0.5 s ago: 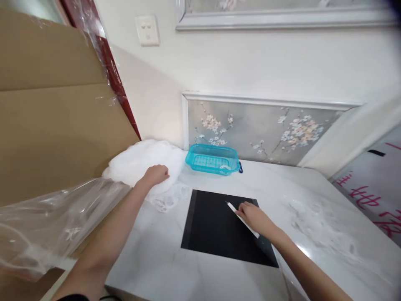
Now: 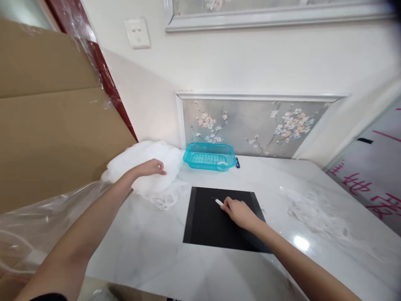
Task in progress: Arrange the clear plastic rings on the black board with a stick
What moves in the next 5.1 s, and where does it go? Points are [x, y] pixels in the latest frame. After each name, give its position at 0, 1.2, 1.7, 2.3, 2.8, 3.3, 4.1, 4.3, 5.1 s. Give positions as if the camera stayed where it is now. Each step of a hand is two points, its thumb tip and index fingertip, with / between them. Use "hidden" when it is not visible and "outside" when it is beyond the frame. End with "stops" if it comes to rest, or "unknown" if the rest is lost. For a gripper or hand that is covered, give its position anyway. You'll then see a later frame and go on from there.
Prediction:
white pen-like stick: [227, 208] hidden hidden [283, 230] [279, 233] [245, 218] [360, 128] outside [258, 180]
clear plastic sheet of white rings: [150, 170] hidden hidden [213, 180] [247, 223] [229, 245] [240, 158] [252, 163] [228, 220]
right hand: [223, 205]/[227, 209] [160, 177]/[165, 171] [171, 193]/[175, 182] [234, 221]/[239, 193] [257, 212]/[268, 194] [225, 203]/[237, 206] [320, 129]/[319, 128] [344, 156]/[341, 156] [253, 183]/[256, 181]

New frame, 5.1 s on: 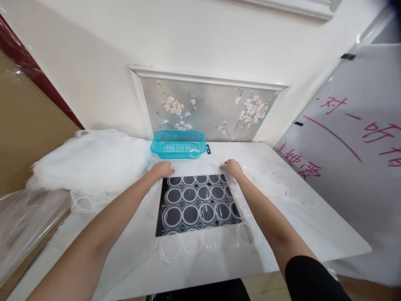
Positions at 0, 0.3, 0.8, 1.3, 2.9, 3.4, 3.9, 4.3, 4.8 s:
white pen-like stick: [226, 164] [236, 154] [237, 147] [236, 146] [252, 218] [245, 225] [240, 212] [237, 217] [242, 215]
clear plastic sheet of white rings: [202, 205] [201, 202] [197, 191] [197, 187] [198, 192] stops
crumpled sheet of white rings: [103, 201] [103, 201] [103, 201] [103, 201] [118, 190] [103, 155] [102, 161] [101, 165] [101, 165]
left hand: [174, 170]/[171, 167] [171, 159]/[169, 160] [169, 151]/[166, 153] [165, 148]/[164, 148] [137, 197]/[135, 193] [81, 110]/[66, 109] unknown
right hand: [221, 167]/[224, 165] [228, 158]/[229, 161] [229, 148]/[233, 149] [223, 145]/[227, 145] [260, 219]/[249, 203] [253, 226]/[243, 208] [242, 219]/[240, 212] [235, 216]/[237, 217] [218, 203]/[215, 214]

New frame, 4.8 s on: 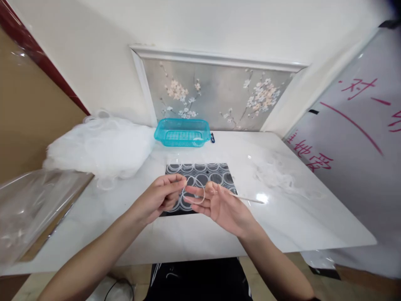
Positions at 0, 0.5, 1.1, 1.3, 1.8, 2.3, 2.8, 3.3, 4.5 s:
white pen-like stick: [241, 198] [243, 199] [223, 174] [207, 181] [190, 192] [192, 198] [192, 196] [193, 223] [210, 199]
left hand: [187, 182]/[182, 186] [182, 187]/[179, 192] [174, 205]/[173, 202] [176, 221]/[177, 209] [175, 225]/[174, 213] [176, 227]/[174, 213] [176, 228]/[173, 214] [178, 225]/[171, 221] [187, 238]/[184, 221]
right hand: [217, 186]/[214, 196] [223, 191]/[222, 196] [218, 164]/[205, 172] [193, 183]/[191, 184] [176, 201]/[177, 205] [176, 205]/[175, 206] [177, 205]/[176, 204] [177, 216]/[172, 216] [194, 206]/[191, 204]

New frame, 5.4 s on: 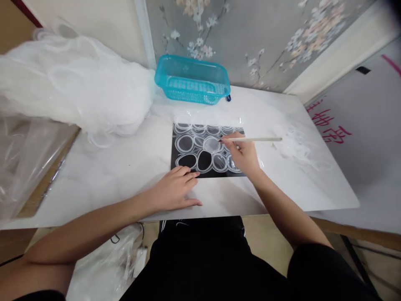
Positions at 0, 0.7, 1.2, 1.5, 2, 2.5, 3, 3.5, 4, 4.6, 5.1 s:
white pen-like stick: [251, 140] [245, 166] [243, 167] [229, 192] [270, 162] [264, 170] [249, 186] [308, 139] [261, 167] [280, 147] [279, 166]
left hand: [202, 206]/[194, 186] [208, 201]/[200, 185] [219, 201]/[209, 184] [221, 206]/[210, 185] [223, 201]/[212, 186] [238, 200]/[227, 182] [237, 200]/[223, 186] [235, 197]/[221, 186] [233, 193]/[222, 182] [236, 198]/[221, 185] [245, 190]/[234, 179]
right hand: [226, 139]/[222, 142] [227, 168]/[221, 166] [225, 169]/[220, 168] [223, 177]/[215, 173] [253, 156]/[245, 155] [243, 169]/[238, 168] [239, 175]/[232, 171] [277, 139]/[267, 139] [242, 168]/[236, 166] [261, 145]/[252, 144] [259, 167]/[251, 165]

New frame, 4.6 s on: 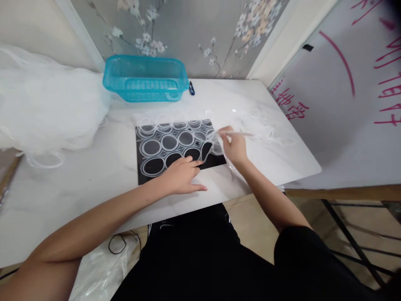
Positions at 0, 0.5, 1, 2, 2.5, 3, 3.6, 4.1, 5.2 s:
white pen-like stick: [239, 134] [243, 151] [242, 153] [272, 123] [234, 148] [242, 142] [252, 136] [248, 134] [246, 143]
left hand: [207, 190]/[192, 181] [215, 181]/[206, 172] [220, 179]/[211, 169] [235, 215]/[230, 199] unknown
right hand: [222, 135]/[216, 135] [225, 156]/[219, 155] [225, 155]/[219, 155] [251, 124]/[249, 125] [218, 154]/[217, 155] unknown

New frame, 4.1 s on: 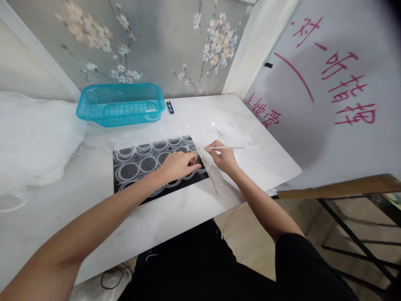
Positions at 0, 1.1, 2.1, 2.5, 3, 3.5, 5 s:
white pen-like stick: [224, 148] [223, 157] [224, 154] [231, 152] [247, 168] [195, 198] [235, 168]
left hand: [200, 166]/[195, 162] [200, 148]/[197, 150] [191, 144]/[189, 150] [192, 137]/[191, 142] [222, 155]/[231, 150] [170, 219]/[173, 218] [201, 177]/[201, 176]
right hand: [208, 149]/[206, 152] [208, 163]/[207, 164] [211, 160]/[210, 161] [217, 161]/[215, 162] [227, 180]/[225, 181] [182, 224]/[177, 221] [215, 176]/[214, 177]

